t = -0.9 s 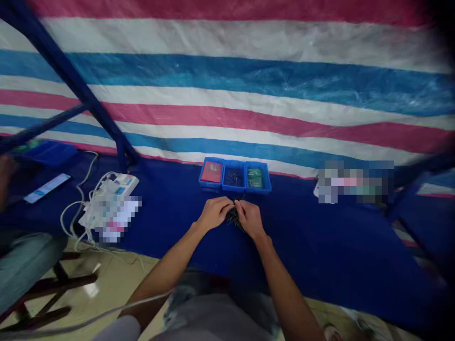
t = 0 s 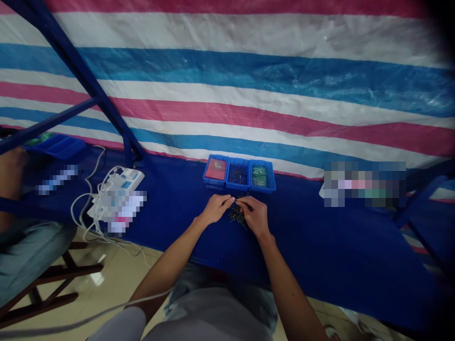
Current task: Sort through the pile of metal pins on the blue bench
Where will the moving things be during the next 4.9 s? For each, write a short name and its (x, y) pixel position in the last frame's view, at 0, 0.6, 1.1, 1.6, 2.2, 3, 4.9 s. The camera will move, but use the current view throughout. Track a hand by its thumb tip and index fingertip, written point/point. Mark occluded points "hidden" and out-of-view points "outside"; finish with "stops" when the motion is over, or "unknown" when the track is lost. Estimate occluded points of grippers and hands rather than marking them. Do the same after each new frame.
left hand: (234, 199)/(226, 209) (236, 200)/(235, 205) (237, 200)/(236, 204) (233, 197)/(230, 207) (237, 200)/(235, 205) (236, 200)/(233, 207) (231, 202)/(234, 201)

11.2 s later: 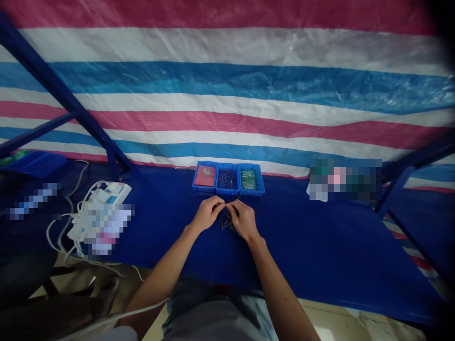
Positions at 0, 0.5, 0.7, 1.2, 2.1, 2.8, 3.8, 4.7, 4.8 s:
small metal pin: (225, 204) (225, 204) (226, 205) (224, 205) (226, 205) (226, 204) (224, 202) (218, 199) (219, 199)
left hand: (225, 204)/(225, 208) (225, 203)/(224, 208) (224, 203)/(224, 210) (223, 202)/(219, 213) (224, 204)/(226, 209) (226, 205)/(224, 212) (222, 201)/(220, 210) (218, 197)/(217, 200) (220, 199)/(219, 199)
right hand: (229, 205)/(227, 209) (229, 206)/(226, 208) (229, 205)/(225, 208) (230, 206)/(224, 207) (229, 205)/(226, 209) (229, 204)/(231, 215) (231, 205)/(225, 204) (251, 199)/(248, 200) (250, 205)/(248, 206)

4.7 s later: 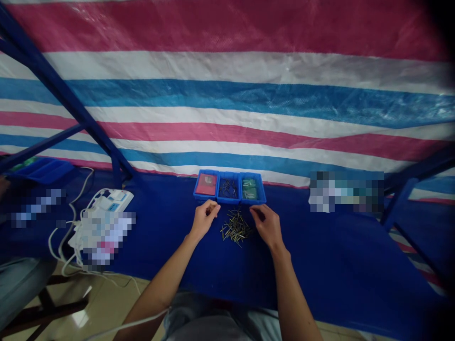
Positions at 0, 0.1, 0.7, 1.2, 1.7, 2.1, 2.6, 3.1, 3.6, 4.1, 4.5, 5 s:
small metal pin: (219, 208) (220, 209) (224, 225) (222, 226) (227, 217) stops
left hand: (220, 207)/(219, 210) (221, 208)/(221, 209) (225, 227)/(226, 226) (224, 226)/(223, 226) (225, 213)/(224, 215) (226, 214)/(226, 215) (229, 217)/(229, 219) stops
right hand: (253, 210)/(250, 210) (251, 215)/(249, 216) (248, 215)/(246, 216) (249, 214)/(246, 215) (234, 221)/(230, 221) (235, 219)/(231, 220) (233, 220)/(230, 219) (232, 220)/(229, 220) (233, 221)/(230, 220) (234, 220)/(230, 222) (234, 219)/(232, 223) (233, 220)/(229, 218)

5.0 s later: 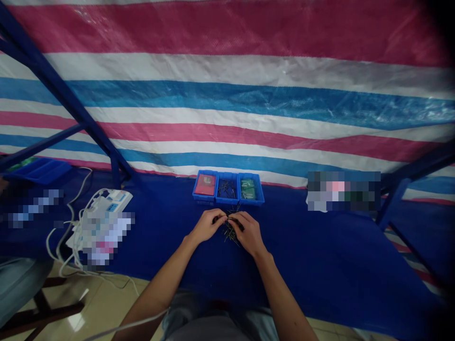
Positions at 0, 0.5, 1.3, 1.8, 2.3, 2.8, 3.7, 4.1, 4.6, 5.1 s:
right hand: (232, 220)/(228, 218) (231, 220)/(228, 221) (232, 219)/(228, 219) (233, 219)/(234, 228) (233, 219)/(232, 226) (230, 221)/(227, 221) (232, 218)/(235, 229) (231, 220)/(229, 218) (231, 220)/(226, 218) (233, 219)/(232, 227)

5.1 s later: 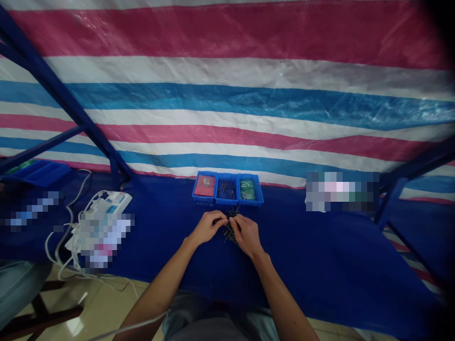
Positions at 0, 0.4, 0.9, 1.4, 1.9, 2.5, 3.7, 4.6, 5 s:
right hand: (232, 219)/(232, 227) (233, 218)/(232, 226) (236, 219)/(231, 222) (233, 220)/(229, 222) (232, 221)/(228, 223) (231, 220)/(229, 223) (231, 220)/(226, 219) (232, 219)/(228, 220) (231, 219)/(229, 223)

